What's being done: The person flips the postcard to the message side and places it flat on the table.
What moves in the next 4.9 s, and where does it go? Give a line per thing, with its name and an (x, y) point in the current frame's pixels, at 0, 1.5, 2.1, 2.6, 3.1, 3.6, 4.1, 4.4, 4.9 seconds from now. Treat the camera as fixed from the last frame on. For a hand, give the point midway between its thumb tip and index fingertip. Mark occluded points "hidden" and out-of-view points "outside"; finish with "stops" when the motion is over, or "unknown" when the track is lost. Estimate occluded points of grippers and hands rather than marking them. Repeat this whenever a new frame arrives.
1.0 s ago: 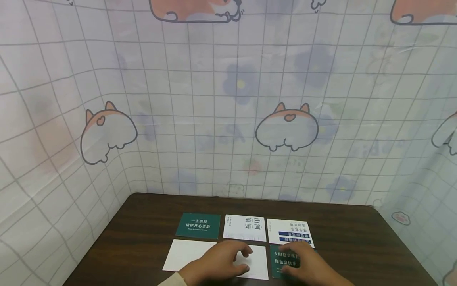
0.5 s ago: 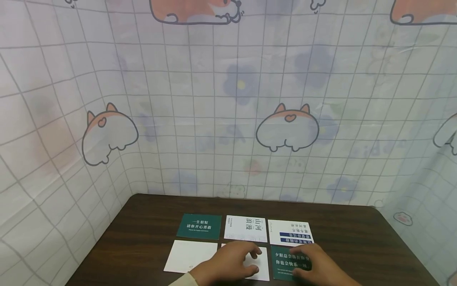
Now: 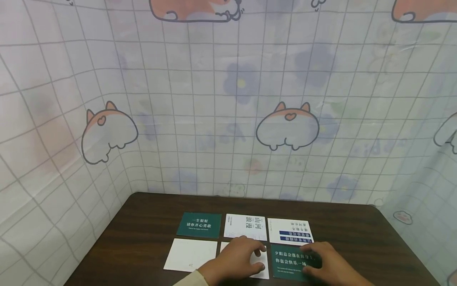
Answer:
left hand: (263, 254) (272, 253) (272, 253) (272, 252) (272, 251) stops
right hand: (298, 257) (310, 256) (311, 257) (311, 256) (311, 255) (314, 252) (314, 250) (317, 254) (321, 253)

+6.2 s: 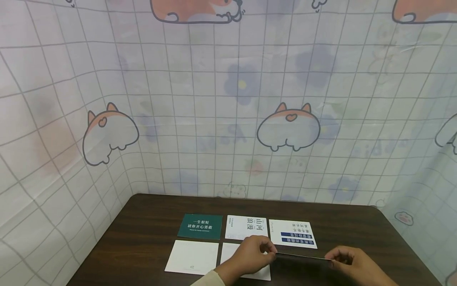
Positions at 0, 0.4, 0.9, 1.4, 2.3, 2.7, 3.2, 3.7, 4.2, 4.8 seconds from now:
green postcard with long lines of text and white back: (303, 257) (303, 258) (303, 260) (301, 262) (300, 264) stops
left hand: (274, 251) (273, 249) (275, 253) (276, 257) (276, 262) (276, 263) (276, 263) (272, 257) (257, 246) (241, 240)
right hand: (324, 257) (324, 259) (323, 258) (321, 261) (318, 267) (319, 268) (318, 269) (313, 262) (301, 251) (286, 242)

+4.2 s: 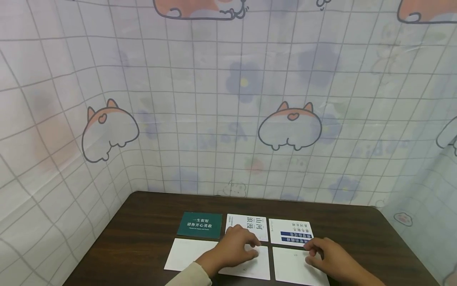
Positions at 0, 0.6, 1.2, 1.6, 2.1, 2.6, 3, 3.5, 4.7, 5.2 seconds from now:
left hand: (257, 245) (241, 239) (228, 232) (219, 227) (210, 223) (204, 220) (199, 219) (193, 217) (185, 218) (185, 218)
right hand: (301, 251) (286, 242) (274, 233) (266, 229) (257, 226) (250, 225) (245, 223) (239, 223) (224, 221) (221, 223)

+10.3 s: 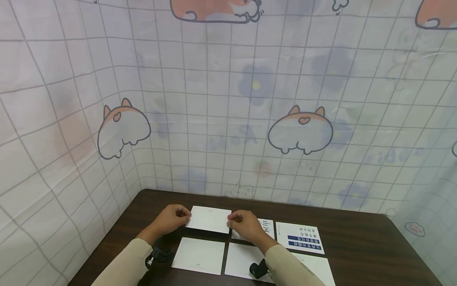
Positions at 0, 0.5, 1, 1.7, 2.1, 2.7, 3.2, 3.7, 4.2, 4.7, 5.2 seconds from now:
green postcard with short lines of text and white back: (209, 219) (208, 221) (207, 223) (207, 224) (206, 226) stops
left hand: (191, 215) (190, 218) (190, 220) (189, 222) (189, 223) (192, 222) (201, 220) (209, 225) (216, 226) (220, 225) (224, 225)
right hand: (227, 218) (225, 222) (226, 224) (225, 225) (224, 226) (229, 225) (235, 222) (243, 227) (252, 227) (259, 226) (266, 227)

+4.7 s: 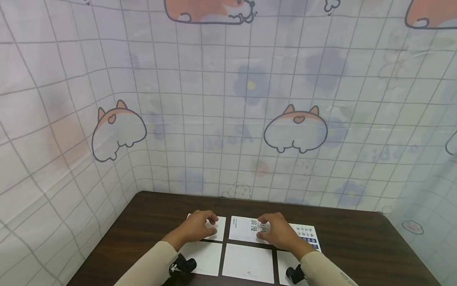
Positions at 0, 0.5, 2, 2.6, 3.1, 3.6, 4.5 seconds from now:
left hand: (217, 223) (221, 223) (231, 222) (231, 222) (231, 221) (232, 220) (231, 213)
right hand: (255, 224) (262, 224) (266, 226) (266, 226) (265, 224) (266, 224) (270, 219)

